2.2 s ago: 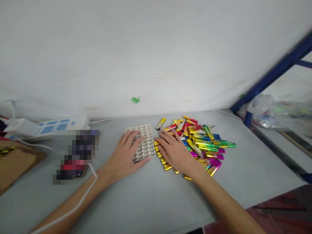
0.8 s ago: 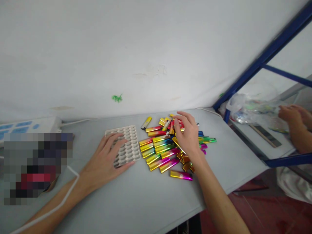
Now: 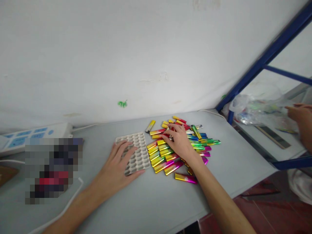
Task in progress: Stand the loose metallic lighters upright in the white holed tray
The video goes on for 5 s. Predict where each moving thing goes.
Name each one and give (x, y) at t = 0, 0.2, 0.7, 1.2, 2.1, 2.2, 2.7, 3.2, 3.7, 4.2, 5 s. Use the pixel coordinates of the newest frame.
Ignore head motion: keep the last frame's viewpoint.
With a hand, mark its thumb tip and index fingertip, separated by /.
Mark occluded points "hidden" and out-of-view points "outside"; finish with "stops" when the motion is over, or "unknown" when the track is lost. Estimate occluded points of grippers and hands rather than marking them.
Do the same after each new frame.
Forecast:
red and gold lighter: hidden (160, 144) (162, 134) (162, 134) (155, 137) (148, 140) (123, 134) (124, 136) stops
silver and gold lighter: hidden hidden hidden hidden hidden hidden hidden hidden hidden (169, 125) (153, 130)
left hand: (141, 167)/(139, 149) (144, 166)/(142, 149) (144, 167)/(143, 146) (138, 167)/(139, 149) (140, 171)/(141, 152) (141, 172)/(142, 152) (143, 173)/(142, 153) (142, 171)/(142, 152) stops
right hand: (162, 136)/(163, 134) (163, 135)/(165, 134) (164, 129)/(166, 127) (159, 130)/(161, 136) (152, 137)/(154, 143) (146, 140)/(150, 145) (121, 131)/(129, 136) (122, 139)/(125, 135) (166, 127)/(164, 126) (166, 126)/(169, 123) (150, 128)/(158, 136)

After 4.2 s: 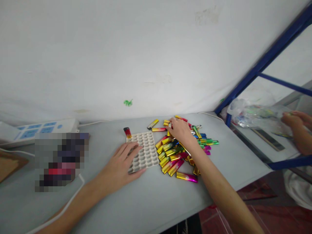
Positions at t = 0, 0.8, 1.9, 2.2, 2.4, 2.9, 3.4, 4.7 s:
silver and gold lighter: (170, 125) (156, 126) (145, 134) (134, 129) (133, 132) stops
right hand: (167, 126)/(170, 123) (154, 125)/(160, 133) (143, 136)/(144, 135) (133, 131)/(134, 129) (132, 133)/(132, 131) (145, 134)/(142, 127) (186, 123)/(184, 124) (190, 136)/(190, 135)

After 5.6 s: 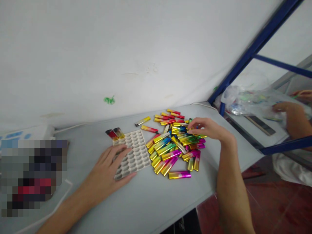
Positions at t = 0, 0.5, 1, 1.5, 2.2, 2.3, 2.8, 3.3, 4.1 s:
green and gold lighter: hidden (191, 134) (192, 130) (191, 135) (175, 120) (168, 124) (133, 135) (139, 141) (137, 138)
right hand: (187, 132)/(187, 131) (185, 141)/(183, 136) (183, 132)/(185, 131) (186, 144)/(189, 141) (172, 118)/(174, 119) (166, 117)/(166, 120) (126, 123)/(133, 138) (131, 127)/(141, 145) (133, 124)/(128, 139)

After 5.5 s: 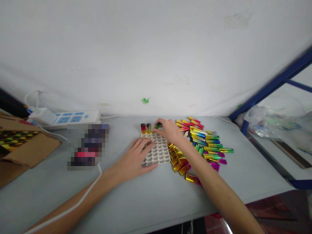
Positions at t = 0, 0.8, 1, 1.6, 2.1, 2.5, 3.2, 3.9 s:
blue and gold lighter: hidden hidden hidden hidden hidden hidden (180, 145) (182, 129)
right hand: (152, 130)/(154, 127) (180, 130)/(179, 127) (203, 140)/(203, 138) (189, 159)/(185, 156) (190, 159)/(185, 155) (192, 158)/(189, 154) (184, 147)/(180, 142) (182, 126)/(181, 124)

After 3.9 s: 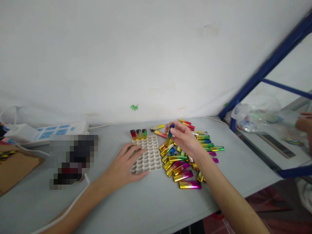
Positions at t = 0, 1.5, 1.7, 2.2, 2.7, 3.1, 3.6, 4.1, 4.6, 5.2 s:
blue and gold lighter: (170, 134) (160, 143) (160, 142) (159, 137) (151, 132) stops
right hand: (169, 130)/(169, 128) (155, 134)/(161, 149) (155, 133)/(162, 149) (156, 130)/(152, 135) (150, 130)/(151, 130) (148, 136)/(147, 133) (170, 125)/(169, 126) (194, 125)/(193, 127) (200, 124)/(198, 127) (195, 125)/(194, 128)

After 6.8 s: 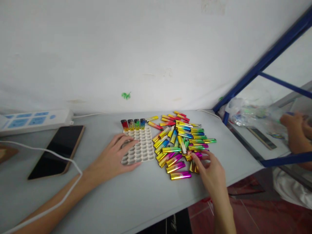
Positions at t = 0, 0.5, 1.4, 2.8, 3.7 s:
purple and gold lighter: (194, 156) (190, 149) (166, 108) (155, 121) (148, 125)
right hand: (193, 153)/(200, 151) (189, 147)/(195, 143) (160, 104)/(160, 112) (150, 121)/(148, 119) (148, 127)/(144, 123)

